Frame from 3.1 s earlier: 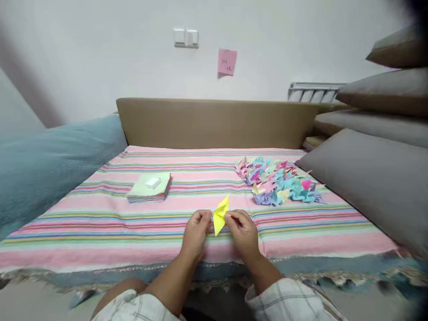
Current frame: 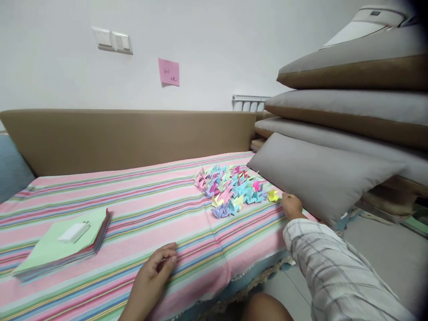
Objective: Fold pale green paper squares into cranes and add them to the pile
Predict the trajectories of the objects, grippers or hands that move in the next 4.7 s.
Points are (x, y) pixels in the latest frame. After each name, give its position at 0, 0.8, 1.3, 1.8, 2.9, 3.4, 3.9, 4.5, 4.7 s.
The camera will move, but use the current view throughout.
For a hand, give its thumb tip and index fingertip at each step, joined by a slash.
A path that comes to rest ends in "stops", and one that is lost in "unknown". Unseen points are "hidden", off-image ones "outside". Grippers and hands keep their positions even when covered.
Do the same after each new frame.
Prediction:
pale green paper square: (67, 239) (67, 239) (67, 239) (67, 238) (75, 236) (96, 228) (96, 226) (172, 261) (172, 262)
left hand: (177, 256)/(178, 257) (22, 266)/(18, 265) (71, 251)/(77, 248) (97, 245)/(87, 244) (80, 239)/(80, 247) (67, 225)/(73, 233) (102, 223)/(108, 227) (181, 309)/(179, 264) (161, 300)/(161, 267)
right hand: (284, 194)/(281, 199) (188, 251)/(186, 254) (184, 255)/(184, 258) (184, 254)/(183, 259) (183, 254)/(182, 259) (183, 255)/(181, 260) (184, 253)/(183, 251) (202, 255)/(188, 253) (201, 255)/(192, 249)

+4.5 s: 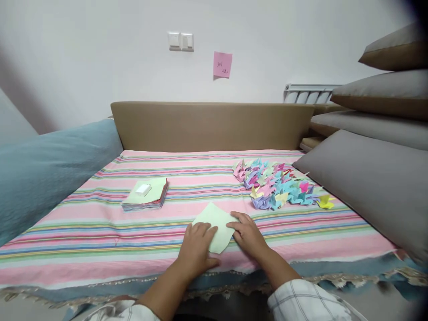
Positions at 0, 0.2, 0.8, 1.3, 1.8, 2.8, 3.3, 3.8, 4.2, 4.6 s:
pale green paper square: (216, 225) (215, 226) (212, 217) (212, 217) (215, 218) (215, 217) (220, 217) (215, 218) (210, 222) (209, 221)
left hand: (219, 263)/(219, 230) (204, 251)/(204, 229) (196, 226)/(192, 230) (194, 226)/(188, 233) (206, 230)/(214, 223) (227, 249)/(221, 220) (229, 248)/(221, 220) (224, 255)/(219, 228) (193, 252)/(192, 234) (190, 237)/(188, 229)
right hand: (238, 231)/(226, 226) (238, 230)/(229, 223) (236, 222)/(235, 224) (234, 218)/(238, 225) (233, 221)/(238, 225) (231, 237)/(220, 231) (248, 226)/(239, 223) (236, 233)/(225, 229) stops

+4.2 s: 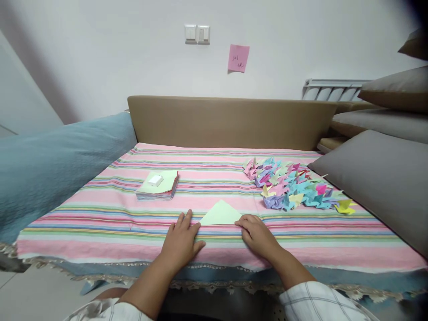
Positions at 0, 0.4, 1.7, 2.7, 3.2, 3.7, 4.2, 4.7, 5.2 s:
left hand: (201, 243)/(200, 226) (199, 228)/(197, 221) (229, 258)/(234, 231) (226, 255)/(228, 232) (222, 258)/(227, 229) (220, 245)/(225, 226) (222, 241)/(222, 222) (227, 242)/(221, 227) (227, 233)/(221, 223)
right hand: (245, 229)/(234, 224) (245, 229)/(234, 225) (248, 222)/(244, 220) (242, 238)/(228, 230) (240, 232)/(236, 220) (238, 221)/(238, 224) (237, 217)/(240, 223) stops

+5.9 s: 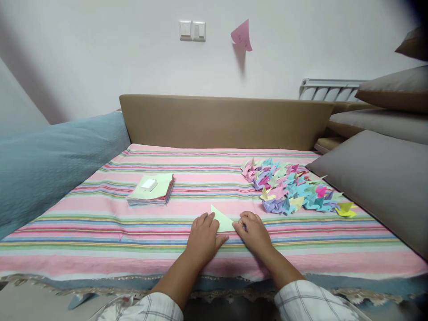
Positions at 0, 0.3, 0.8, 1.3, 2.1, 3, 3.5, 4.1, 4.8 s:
pale green paper square: (221, 221) (223, 222) (222, 222) (222, 222) (223, 222) (220, 221) (221, 221) (221, 221) (227, 232)
left hand: (226, 236)/(219, 229) (219, 227)/(220, 217) (218, 228)/(219, 214) (216, 229)/(219, 214) (215, 229)/(218, 213) (209, 228)/(216, 226) (207, 228)/(214, 224) (210, 229)/(215, 226) (224, 237)/(219, 221)
right hand: (236, 223)/(240, 230) (236, 223)/(240, 229) (236, 223)/(240, 230) (238, 225)/(234, 223) (242, 236)/(238, 230) (230, 239)/(226, 233) (243, 230)/(245, 236) (238, 227)/(237, 227) (234, 232)/(234, 223)

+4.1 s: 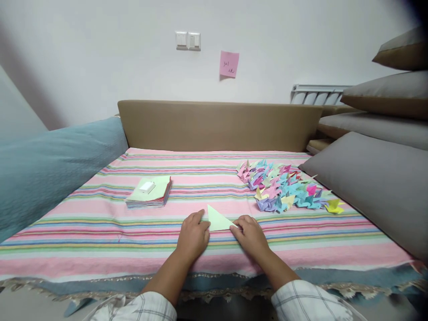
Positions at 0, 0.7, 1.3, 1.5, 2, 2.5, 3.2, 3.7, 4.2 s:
pale green paper square: (217, 220) (222, 231) (227, 248) (227, 252) (224, 236) (219, 244) (214, 241) (216, 233) (225, 239)
left hand: (206, 229)/(211, 225) (219, 234)/(214, 220) (226, 233)/(222, 240) (225, 234)/(222, 241) (218, 224)/(214, 229) (218, 231)/(218, 234) (214, 225)/(211, 229) (214, 224)/(211, 228) (215, 232)/(215, 237)
right hand: (233, 226)/(232, 226) (229, 229)/(229, 222) (226, 226)/(226, 229) (224, 227)/(224, 230) (236, 215)/(235, 218) (220, 232)/(220, 232) (225, 230)/(223, 227) (222, 228)/(223, 233) (225, 224)/(225, 228)

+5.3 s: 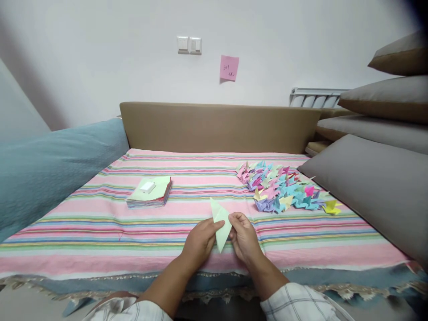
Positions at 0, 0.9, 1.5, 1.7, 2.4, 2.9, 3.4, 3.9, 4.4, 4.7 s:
pale green paper square: (221, 224) (213, 215) (211, 225) (210, 226) (212, 233) (209, 235) (215, 226) (213, 224) (209, 213) (211, 205)
left hand: (215, 233)/(226, 222) (213, 227)/(210, 229) (210, 222)/(202, 216) (213, 224)/(208, 214) (214, 224)/(215, 223) (212, 222)/(210, 227) (222, 233)/(215, 228) (214, 223)/(210, 228) (216, 221)/(210, 226) (216, 215)/(207, 222)
right hand: (230, 215)/(233, 218) (224, 225)/(224, 226) (219, 229)/(220, 225) (220, 231)/(216, 223) (219, 232)/(212, 226) (215, 233)/(216, 241) (221, 225)/(221, 235) (218, 226)/(218, 237) (217, 221)/(218, 233) (218, 212)/(218, 219)

